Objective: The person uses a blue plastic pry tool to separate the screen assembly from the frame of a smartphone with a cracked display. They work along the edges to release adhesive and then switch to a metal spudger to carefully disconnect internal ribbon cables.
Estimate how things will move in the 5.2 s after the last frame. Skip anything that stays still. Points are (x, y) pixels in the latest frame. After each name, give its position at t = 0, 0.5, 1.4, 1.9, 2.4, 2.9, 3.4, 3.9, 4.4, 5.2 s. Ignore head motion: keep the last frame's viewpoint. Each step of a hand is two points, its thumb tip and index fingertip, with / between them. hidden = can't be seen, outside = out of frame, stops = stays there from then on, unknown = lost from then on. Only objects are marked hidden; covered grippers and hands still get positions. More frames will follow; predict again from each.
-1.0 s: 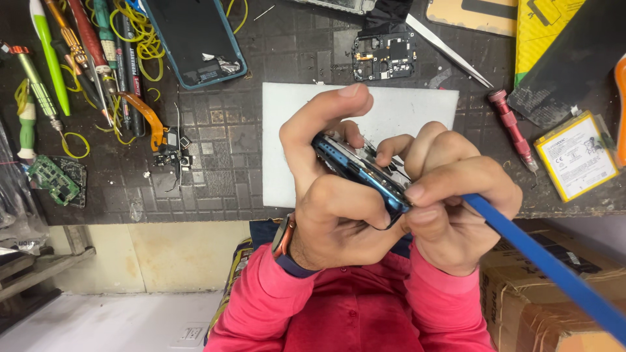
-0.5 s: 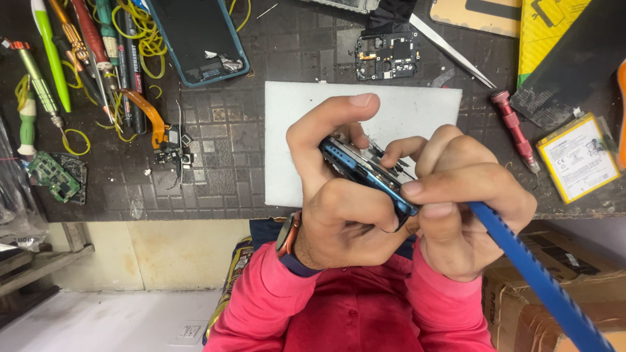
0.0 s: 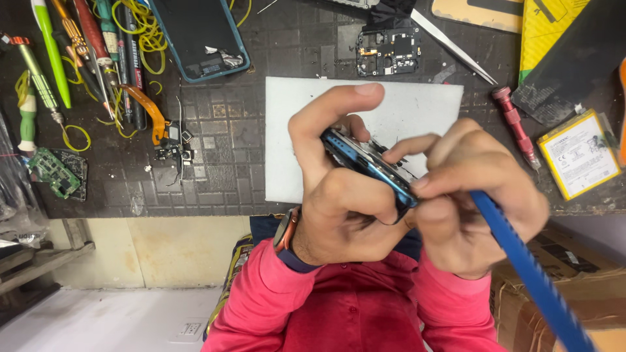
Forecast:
blue smartphone with cracked screen: (370, 168) (364, 165) (348, 151) (360, 153) (352, 150) (342, 162) (337, 157) (346, 156) (346, 152) (347, 150)
blue plastic pry tool: (529, 269) (532, 295) (565, 258) (575, 266) (622, 86) (620, 104) stops
long metal tweezers (spudger): (452, 47) (452, 47) (452, 47) (452, 47) (452, 47) (500, 67) (553, 219) (559, 225) (550, 235) (533, 241)
left hand: (430, 200)/(386, 205) (414, 188)/(380, 180) (371, 167)/(362, 157) (394, 182)/(372, 160) (425, 175)/(367, 157) (415, 171)/(361, 171) (410, 170)/(364, 171) (415, 173)/(373, 171) (412, 172)/(372, 169) (408, 168)/(372, 163)
right hand: (424, 210)/(424, 173) (405, 201)/(414, 162) (472, 242)/(479, 193) (480, 239)/(491, 194) (565, 136)/(601, 114) (511, 82)/(532, 79) outside/(584, 210) (625, 234)/(605, 198) (575, 248)/(616, 203) (438, 188)/(504, 200)

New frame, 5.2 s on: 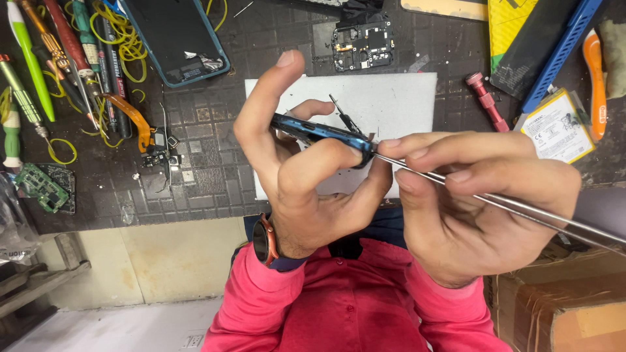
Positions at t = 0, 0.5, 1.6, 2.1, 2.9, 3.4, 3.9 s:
blue smartphone with cracked screen: (322, 134) (346, 119) (331, 123) (344, 109) (323, 110) (330, 111) (314, 112)
long metal tweezers (spudger): (501, 201) (456, 256) (517, 198) (453, 250) (515, 169) (439, 242) (495, 184)
left hand: (385, 149)/(344, 143) (380, 150)/(372, 131) (366, 151)/(348, 134) (386, 150)/(359, 122) (381, 140)/(342, 135) (385, 138)/(351, 130) (367, 130)/(325, 133)
right hand: (411, 162)/(473, 167) (385, 174)/(430, 205) (432, 160)/(490, 171) (391, 171)/(427, 197) (416, 140)/(464, 153) (379, 170)/(407, 199) (427, 156)/(467, 168)

